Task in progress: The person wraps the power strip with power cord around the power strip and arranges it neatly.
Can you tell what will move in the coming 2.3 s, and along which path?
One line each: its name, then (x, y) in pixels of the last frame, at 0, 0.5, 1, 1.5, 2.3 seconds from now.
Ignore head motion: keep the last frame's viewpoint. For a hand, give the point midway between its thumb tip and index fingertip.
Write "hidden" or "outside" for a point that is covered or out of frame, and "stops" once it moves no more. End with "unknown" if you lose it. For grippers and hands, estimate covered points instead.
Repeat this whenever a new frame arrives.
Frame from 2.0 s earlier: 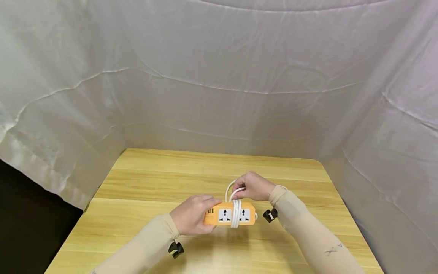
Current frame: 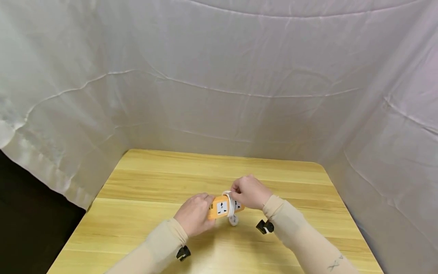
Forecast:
orange power strip with white cord: (226, 206) (223, 200) (224, 197) (221, 194) (217, 190)
left hand: (216, 209) (213, 202) (214, 200) (212, 198) (210, 196)
right hand: (232, 195) (230, 196) (231, 200) (230, 205) (227, 215)

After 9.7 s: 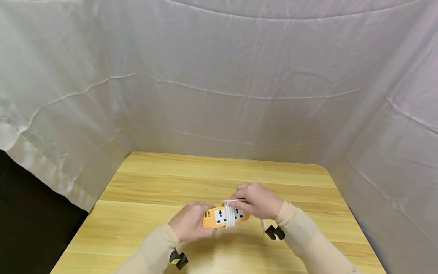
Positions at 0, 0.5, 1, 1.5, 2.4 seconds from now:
orange power strip with white cord: (226, 216) (221, 209) (221, 205) (220, 202) (219, 200)
left hand: (217, 219) (215, 213) (214, 209) (213, 206) (212, 205)
right hand: (231, 205) (229, 207) (231, 212) (231, 216) (228, 228)

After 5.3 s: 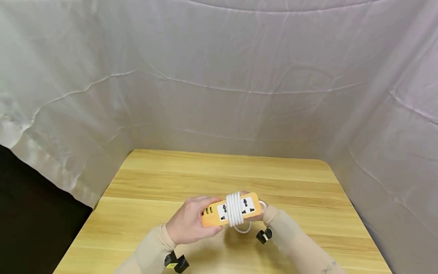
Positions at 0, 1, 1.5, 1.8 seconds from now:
orange power strip with white cord: (231, 210) (235, 221) (236, 225) (235, 225)
left hand: (225, 215) (227, 223) (227, 226) (227, 227)

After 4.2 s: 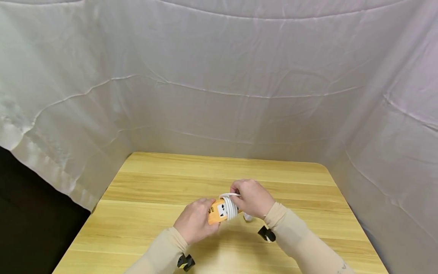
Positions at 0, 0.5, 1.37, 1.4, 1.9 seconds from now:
orange power strip with white cord: (225, 209) (219, 203) (217, 196) stops
left hand: (218, 211) (214, 208) (208, 202) stops
right hand: (233, 197) (231, 204) (228, 219) (228, 220) (228, 227)

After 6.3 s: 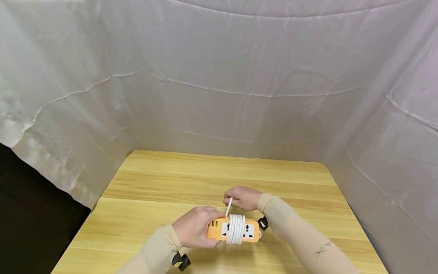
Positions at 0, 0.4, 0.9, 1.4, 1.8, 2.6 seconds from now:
orange power strip with white cord: (233, 230) (231, 227) (229, 223) (226, 214) (220, 204) hidden
left hand: (224, 230) (222, 229) (220, 225) (216, 218) (214, 211) unknown

